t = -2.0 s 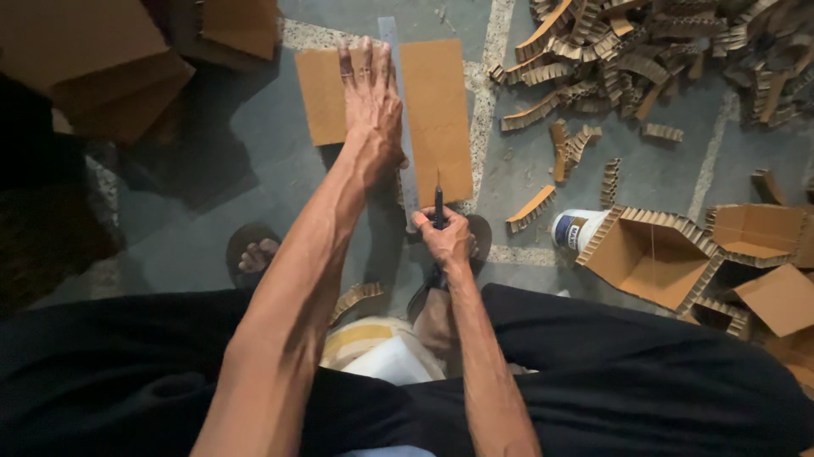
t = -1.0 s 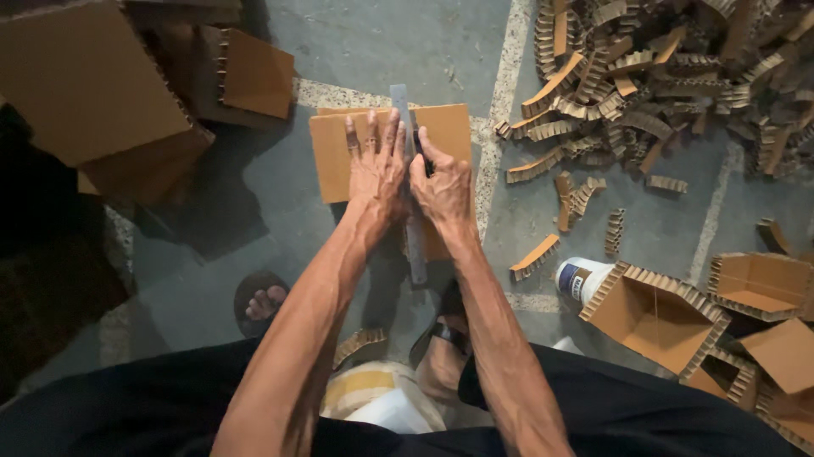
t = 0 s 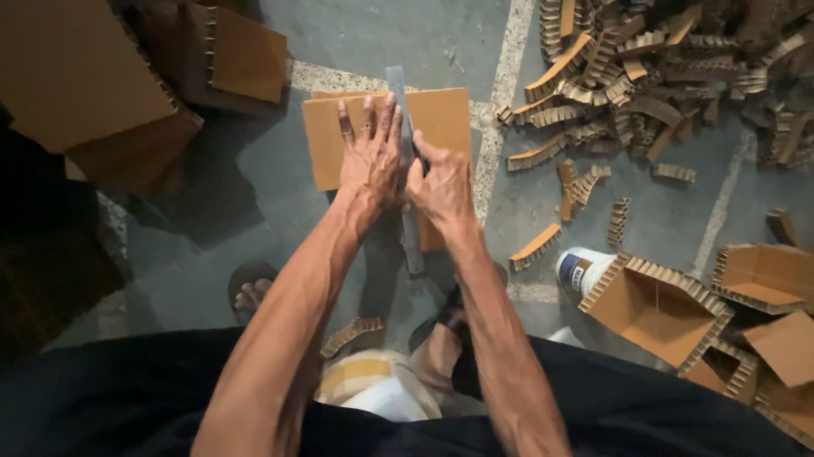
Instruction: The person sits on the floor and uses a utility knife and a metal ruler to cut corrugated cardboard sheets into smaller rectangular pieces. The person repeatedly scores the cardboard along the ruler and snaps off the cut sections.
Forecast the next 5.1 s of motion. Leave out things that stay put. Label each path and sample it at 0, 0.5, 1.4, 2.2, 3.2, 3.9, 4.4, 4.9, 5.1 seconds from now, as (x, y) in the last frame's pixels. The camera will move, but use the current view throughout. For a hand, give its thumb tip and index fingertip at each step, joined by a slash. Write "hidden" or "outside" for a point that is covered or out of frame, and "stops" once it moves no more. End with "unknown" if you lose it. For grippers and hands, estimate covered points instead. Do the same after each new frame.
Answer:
metal ruler: (404, 170) (404, 167) (404, 169) (452, 156) stops
black utility knife: (421, 156) (434, 265) (439, 296) (483, 252) (426, 141) (427, 137) (437, 242) (440, 279) (437, 286)
left hand: (397, 199)/(394, 109) (400, 210)/(393, 106) (403, 211)/(392, 103) (394, 194)/(388, 95) (378, 190)/(388, 96) stops
right hand: (418, 162)/(416, 134) (428, 270)/(428, 242) (435, 304)/(437, 278) (458, 242)/(467, 250) (423, 142)/(427, 115) (430, 147)/(427, 125) (434, 249)/(433, 224) (434, 287)/(437, 257) (430, 286)/(432, 259)

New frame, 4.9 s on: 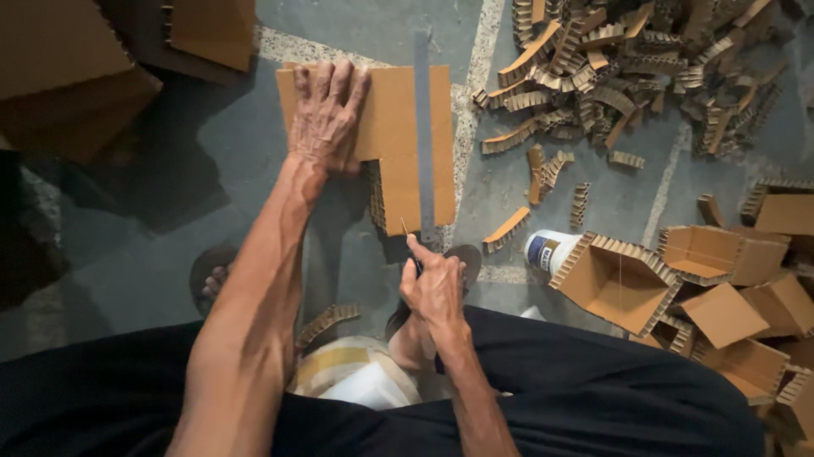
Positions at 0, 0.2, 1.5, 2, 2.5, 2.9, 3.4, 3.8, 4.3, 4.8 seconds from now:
metal ruler: (425, 137) (425, 137) (425, 137) (425, 137) (425, 137) (425, 137) (422, 131) (428, 126) (413, 119) (406, 118)
black utility knife: (416, 256) (413, 264) (381, 116) (380, 110) (383, 155) (408, 203) (449, 235) (444, 235) (431, 227) (421, 223)
L-shaped cardboard sheet: (384, 129) (384, 129) (384, 129) (384, 129) (384, 129) (384, 129) (378, 124) (379, 142) (386, 153) (383, 153)
left hand: (353, 167)/(362, 69) (352, 163)/(362, 65) (351, 153)/(354, 62) (353, 136)/(355, 60) (349, 154)/(352, 61) (347, 157)/(351, 58) (363, 168)/(355, 51) (407, 201)/(307, 147) (393, 196)/(381, 123) (392, 191)/(385, 113)
right hand: (409, 264)/(412, 235) (405, 264)/(406, 238) (376, 118)/(385, 88) (379, 111)/(385, 84) (382, 161)/(384, 139) (414, 214)/(414, 197) (423, 228)/(431, 227) (420, 221)/(419, 215) (409, 215)/(416, 196) (404, 213)/(409, 197)

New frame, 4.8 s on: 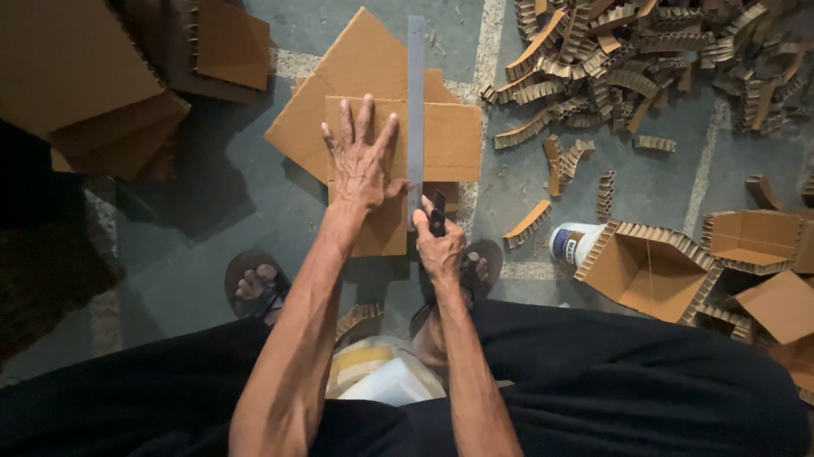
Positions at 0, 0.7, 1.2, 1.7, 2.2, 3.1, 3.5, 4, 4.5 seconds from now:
metal ruler: (416, 121) (414, 121) (412, 121) (410, 119) (410, 120) (417, 120) (416, 118) (462, 108) (455, 107)
black utility knife: (436, 221) (434, 221) (434, 221) (442, 213) (427, 142) (436, 203) (451, 215) (480, 202) (429, 135)
left hand: (406, 191)/(393, 116) (403, 194)/(411, 122) (407, 195)/(410, 122) (405, 194)/(408, 121) (400, 189)/(411, 120) (408, 190)/(411, 120) (410, 196)/(406, 128) (380, 211)/(404, 171) (383, 218)/(401, 174)
right hand: (418, 212)/(423, 197) (416, 215)/(420, 199) (414, 214)/(419, 197) (424, 204)/(434, 196) (421, 140)/(429, 115) (429, 204)/(436, 185) (425, 208)/(436, 204) (464, 188)/(475, 187) (426, 135)/(435, 113)

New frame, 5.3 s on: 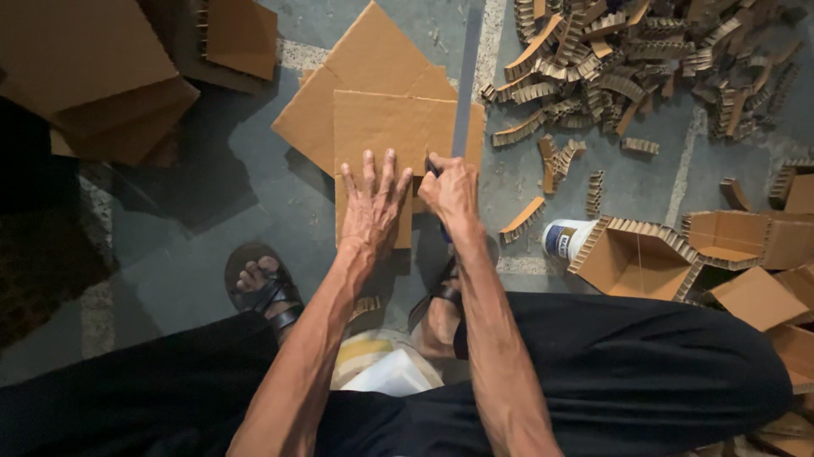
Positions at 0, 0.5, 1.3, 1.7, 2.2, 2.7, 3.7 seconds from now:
black utility knife: (432, 168) (442, 181) (422, 132) (419, 126) (422, 161) (421, 174) (499, 191)
left hand: (391, 216)/(408, 169) (393, 214)/(409, 170) (391, 216)/(406, 171) (390, 216)/(406, 169) (389, 208)/(404, 167) (388, 210)/(395, 165) (397, 218)/(409, 192)
right hand: (430, 173)/(432, 168) (441, 182)/(438, 170) (420, 131)/(428, 109) (413, 130)/(420, 117) (413, 167)/(420, 162) (417, 179)/(419, 164) (477, 190)/(491, 180)

